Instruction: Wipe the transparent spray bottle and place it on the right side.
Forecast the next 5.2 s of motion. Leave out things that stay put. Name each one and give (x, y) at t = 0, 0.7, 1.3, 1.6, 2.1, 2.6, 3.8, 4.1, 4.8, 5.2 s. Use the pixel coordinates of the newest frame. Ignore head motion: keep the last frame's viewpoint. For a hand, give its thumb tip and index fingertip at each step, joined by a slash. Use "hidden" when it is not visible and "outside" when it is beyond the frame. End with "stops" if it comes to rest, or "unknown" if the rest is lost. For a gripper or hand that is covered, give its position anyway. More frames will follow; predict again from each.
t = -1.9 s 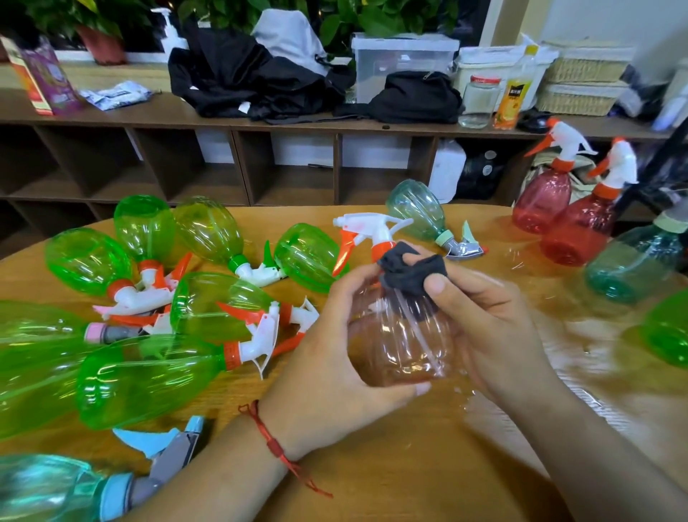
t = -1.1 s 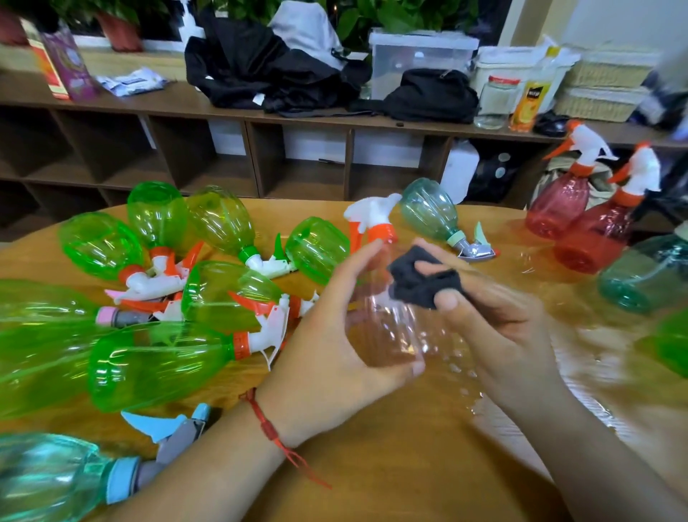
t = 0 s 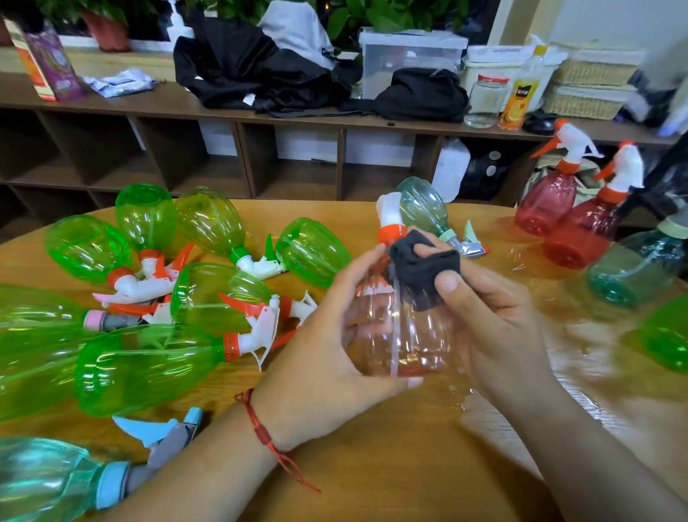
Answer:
transparent pinkish spray bottle: (404, 310) (351, 282) (402, 314) (371, 297) (401, 312) (397, 319) (391, 317) (353, 281) (383, 311) (356, 281)
dark gray cloth: (421, 267) (389, 318) (407, 272) (389, 290) (416, 271) (403, 277) (394, 278) (393, 316) (389, 277) (390, 312)
left hand: (418, 378)/(389, 249) (404, 350)/(356, 236) (422, 377)/(401, 256) (412, 355)/(369, 240) (422, 383)/(397, 253) (421, 378)/(391, 253) (419, 370)/(388, 264) (399, 347)/(354, 244) (413, 365)/(385, 255) (406, 352)/(362, 246)
right hand: (438, 280)/(412, 251) (405, 326)/(388, 314) (423, 284)/(402, 261) (407, 306)/(389, 279) (431, 277)/(408, 254) (418, 290)/(402, 259) (413, 290)/(392, 264) (410, 326)/(391, 310) (406, 295)/(388, 269) (410, 316)/(389, 297)

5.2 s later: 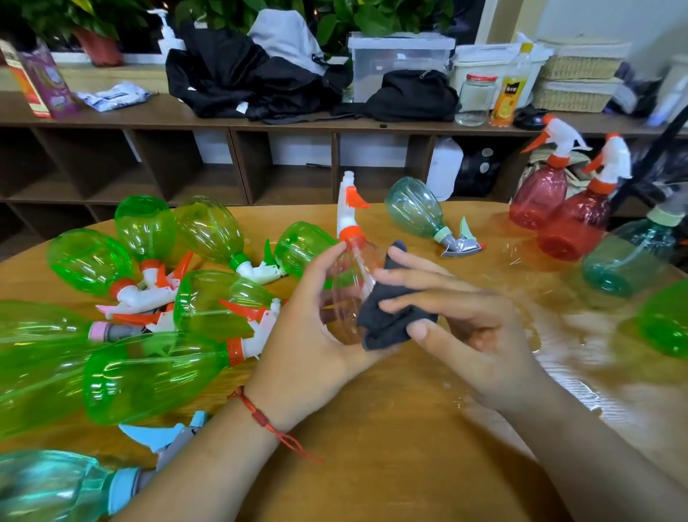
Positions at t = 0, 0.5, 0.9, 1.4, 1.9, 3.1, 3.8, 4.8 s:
transparent pinkish spray bottle: (355, 281) (396, 309) (355, 286) (338, 258) (366, 268) (325, 249) (329, 249) (387, 313)
dark gray cloth: (389, 310) (413, 269) (390, 320) (394, 277) (400, 269) (389, 305) (400, 300) (438, 260)
left hand: (407, 348)/(359, 246) (437, 374)/(393, 256) (398, 352)/(359, 246) (395, 315)/(319, 228) (381, 298)/(349, 237) (313, 259)/(293, 217) (316, 262)/(294, 216) (387, 331)/(376, 259)
right hand: (408, 312)/(387, 295) (430, 278)/(403, 250) (407, 332)/(384, 319) (407, 292)/(393, 259) (412, 276)/(396, 252) (386, 295)/(390, 279) (394, 295)/(398, 276) (442, 263)/(455, 222)

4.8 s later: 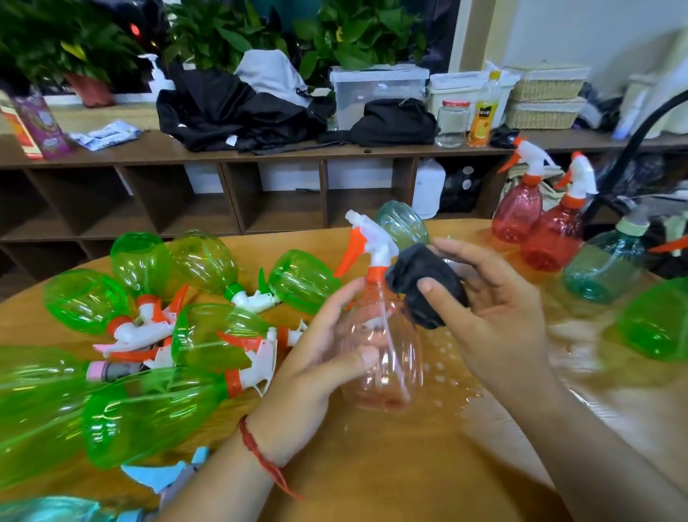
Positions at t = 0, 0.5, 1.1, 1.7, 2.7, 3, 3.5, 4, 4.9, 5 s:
transparent pinkish spray bottle: (378, 336) (384, 352) (420, 348) (418, 352) (432, 345) (433, 345) (438, 347) (442, 350) (427, 352) (426, 354)
dark gray cloth: (424, 282) (426, 268) (440, 270) (397, 288) (430, 268) (451, 284) (457, 288) (481, 279) (459, 280) (468, 285)
left hand: (380, 354)/(365, 284) (376, 363)/(387, 296) (453, 411)/(417, 292) (445, 398)/(430, 305) (445, 389)/(436, 305) (443, 387)/(435, 306) (445, 396)/(435, 312) (448, 410)/(436, 318) (444, 432)/(426, 312) (443, 430)/(423, 311)
right hand: (427, 285)/(436, 247) (414, 261)/(413, 231) (430, 266)/(436, 238) (399, 280)/(389, 260) (431, 269)/(425, 248) (456, 275)/(447, 264) (460, 285)/(449, 275) (481, 253)/(470, 243) (457, 257)/(434, 255) (462, 262)/(442, 271)

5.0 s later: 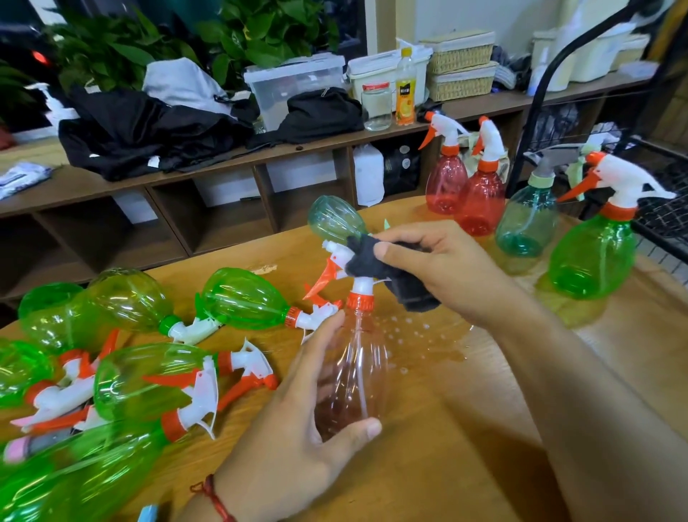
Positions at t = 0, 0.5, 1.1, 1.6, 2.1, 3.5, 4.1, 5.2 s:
transparent pinkish spray bottle: (356, 350) (352, 345) (355, 350) (299, 317) (292, 311) (352, 354) (348, 341) (345, 338)
dark gray cloth: (389, 270) (413, 287) (387, 274) (385, 260) (352, 308) (336, 276) (388, 246) (394, 275)
left hand: (385, 422)/(344, 308) (382, 419)/(343, 309) (383, 421)/(345, 306) (349, 360)/(285, 294) (281, 331)/(263, 281) (380, 398)/(347, 306) (379, 400)/(349, 308) (374, 406)/(337, 308)
right hand: (379, 248)/(363, 261) (394, 261)/(388, 274) (372, 265)/(365, 248) (380, 235)/(369, 227) (334, 288)/(328, 265) (334, 275)/(326, 253) (384, 239)/(379, 224) (380, 258)/(383, 272)

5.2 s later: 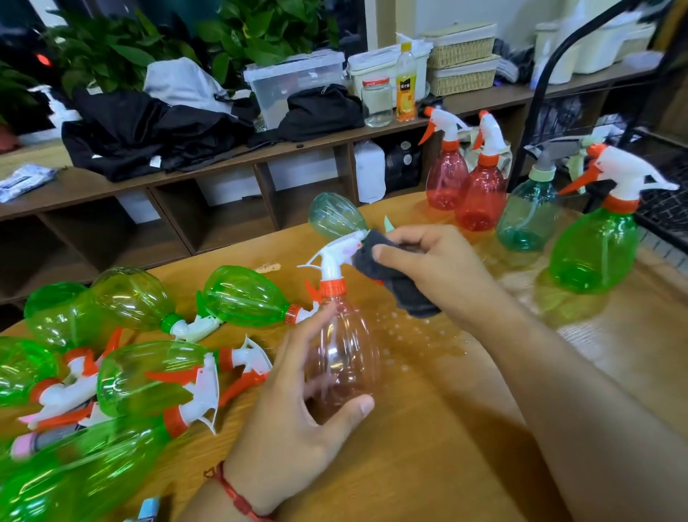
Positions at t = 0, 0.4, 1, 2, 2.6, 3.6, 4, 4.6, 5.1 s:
transparent pinkish spray bottle: (343, 335) (331, 329) (331, 331) (326, 328) (405, 396) outside (685, 310) outside outside
dark gray cloth: (392, 271) (392, 225) (331, 266) (416, 256) (537, 321) outside outside (492, 309) (287, 323)
left hand: (372, 401)/(334, 305) (359, 392)/(353, 311) (355, 389)/(354, 312) (357, 391)/(337, 308) (420, 487)/(401, 342) (385, 403)/(384, 359) (392, 413)/(391, 369) (369, 391)/(370, 353) (284, 323)/(280, 323)
right hand: (378, 254)/(381, 268) (392, 225)/(380, 211) (355, 255)/(325, 251) (421, 230)/(399, 232) (484, 256)/(480, 273) outside outside (477, 253)/(482, 260) (293, 299)/(290, 300)

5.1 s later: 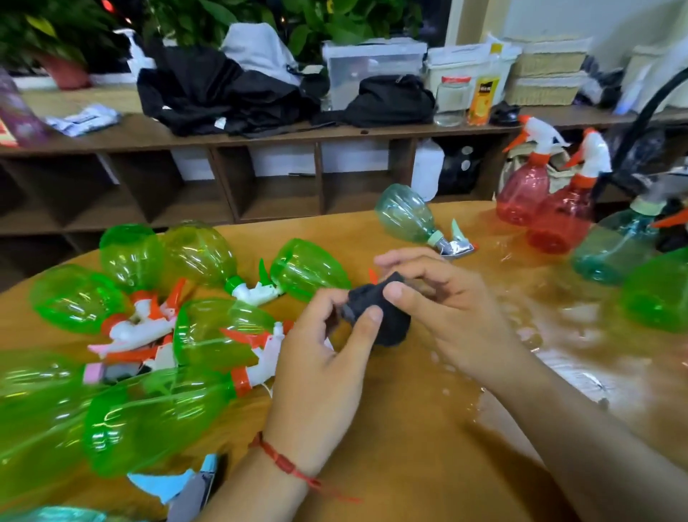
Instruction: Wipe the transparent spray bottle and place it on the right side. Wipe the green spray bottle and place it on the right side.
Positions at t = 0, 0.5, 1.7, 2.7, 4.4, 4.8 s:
dark gray cloth: (378, 310) (389, 327) (451, 267) (435, 285) (376, 323) (407, 277)
green spray bottle with white and orange trigger: (314, 272) (314, 272) (389, 267) (394, 317) (325, 274) (389, 312)
left hand: (378, 310)/(370, 308) (368, 304)/(360, 302) (398, 247)/(385, 244) (435, 388)/(386, 266) (375, 328)/(309, 236) (412, 333)/(363, 261)
right hand: (389, 287)/(384, 287) (384, 313)/(377, 297) (461, 259)/(453, 235) (429, 274)/(414, 246) (412, 329)/(374, 323) (432, 293)/(402, 263)

